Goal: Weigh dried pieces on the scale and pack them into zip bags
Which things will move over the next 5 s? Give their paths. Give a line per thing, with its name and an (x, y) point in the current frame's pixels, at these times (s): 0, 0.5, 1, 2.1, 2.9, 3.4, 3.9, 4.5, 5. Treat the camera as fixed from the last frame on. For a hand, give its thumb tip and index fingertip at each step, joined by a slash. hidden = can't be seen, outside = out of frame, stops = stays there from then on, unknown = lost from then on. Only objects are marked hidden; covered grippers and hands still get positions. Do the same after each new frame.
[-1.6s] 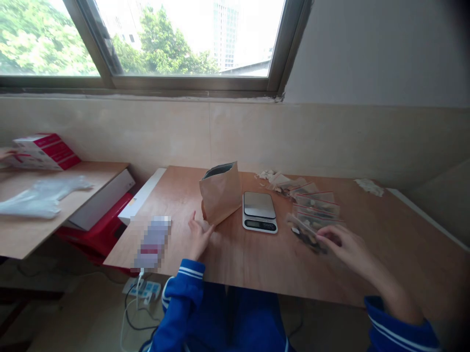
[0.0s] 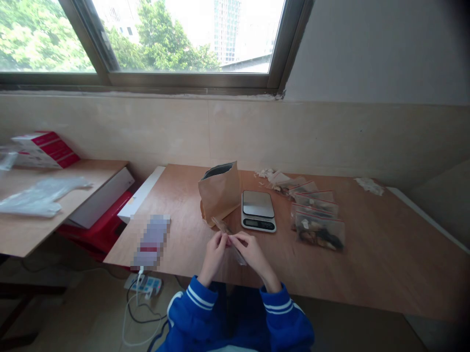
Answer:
clear zip bag of dried pieces: (228, 239) (228, 239) (226, 236) (221, 229) (221, 229) (227, 230) stops
dark thick dried piece: hidden hidden hidden hidden hidden (235, 225) (249, 176) (214, 171) hidden
left hand: (227, 233)/(229, 242) (228, 235)/(228, 245) (212, 230)/(223, 227) (217, 228)/(220, 225) unknown
right hand: (230, 236)/(226, 242) (237, 230)/(237, 236) (240, 223)/(238, 227) (220, 240)/(214, 233) (223, 240)/(214, 235) (228, 226)/(227, 221) (246, 177)/(243, 169) (219, 170)/(213, 171) (205, 173)/(215, 181)

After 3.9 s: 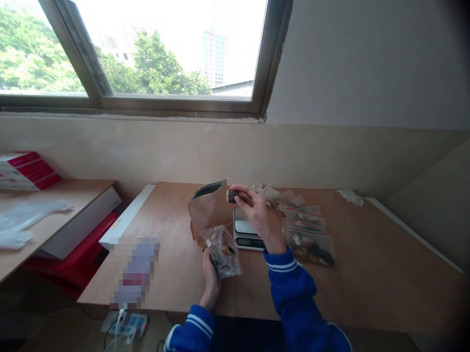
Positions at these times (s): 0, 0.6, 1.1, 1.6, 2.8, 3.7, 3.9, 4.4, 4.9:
clear zip bag of dried pieces: (222, 251) (222, 252) (222, 252) (228, 259) (238, 271) stops
smartphone with charging cable: (137, 274) (137, 274) (137, 274) (137, 274) (137, 274) (110, 275) (111, 274) (115, 271) (114, 270)
dark thick dried piece: (237, 197) (204, 191) hidden hidden hidden hidden hidden hidden hidden
right hand: (233, 198)/(231, 189) (209, 189)/(202, 190) (194, 194)/(205, 201) (232, 249)/(228, 247) (240, 257)/(236, 256) stops

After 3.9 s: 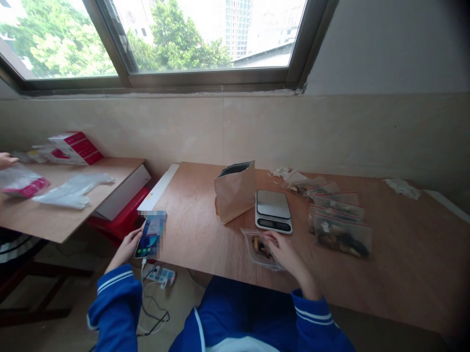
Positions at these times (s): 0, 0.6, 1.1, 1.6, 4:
clear zip bag of dried pieces: (261, 248) (261, 248) (260, 248) (245, 234) (239, 237)
left hand: (145, 230)/(145, 229) (150, 215)/(147, 218) (143, 214)/(144, 217) (232, 230)/(245, 224) (235, 225)/(241, 228)
right hand: (265, 237)/(261, 237) (265, 236)/(260, 237) (263, 235)/(259, 237) (251, 223)/(247, 220) (241, 227)/(237, 226)

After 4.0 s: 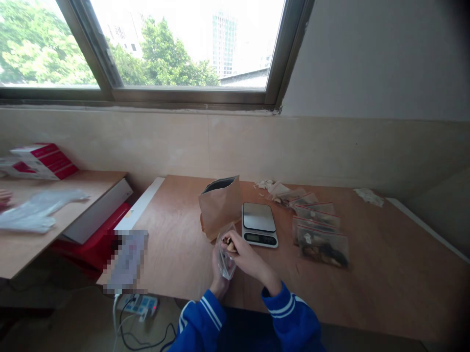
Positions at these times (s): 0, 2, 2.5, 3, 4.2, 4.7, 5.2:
clear zip bag of dried pieces: (225, 255) hidden (226, 253) (239, 250) (239, 255) (236, 247) (229, 244)
right hand: (227, 246)/(222, 244) (230, 194)/(226, 199) (227, 249)/(232, 241) (227, 266)/(221, 243) (229, 261)/(220, 258) (230, 258)/(228, 256) (229, 187)/(230, 184)

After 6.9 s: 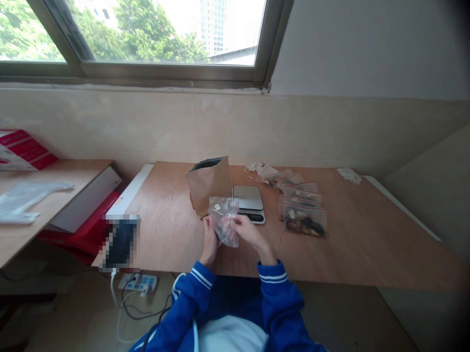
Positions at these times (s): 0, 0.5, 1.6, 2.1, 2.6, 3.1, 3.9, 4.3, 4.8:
clear zip bag of dried pieces: (224, 220) (229, 214) (229, 211) (230, 214) (229, 217) (231, 213) (218, 232) (216, 237) (216, 237)
clear zip bag of dried pieces: (305, 221) (305, 221) (305, 221) (305, 221) (305, 221) (305, 221) (305, 221) (304, 220) (280, 213)
left hand: (212, 218)/(215, 220) (219, 212)/(220, 215) (218, 207)/(220, 211) (219, 208)/(220, 211) (219, 208)/(221, 212) (217, 208)/(220, 213) (206, 228)/(202, 227) (227, 238)/(224, 222) (235, 233)/(231, 211)

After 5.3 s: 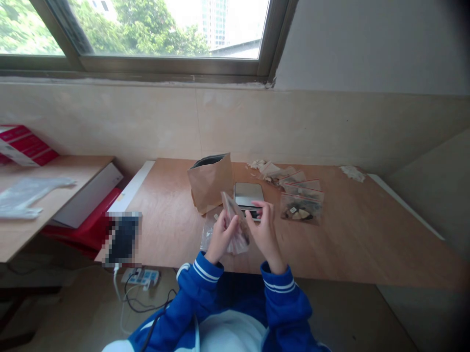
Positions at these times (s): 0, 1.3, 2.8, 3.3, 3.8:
clear zip bag of dried pieces: (235, 221) (234, 212) (224, 222) stops
left hand: (237, 217)/(236, 221) (237, 208)/(236, 218) unknown
right hand: (248, 212)/(250, 205) (237, 213)/(233, 215) (234, 213)/(227, 211) unknown

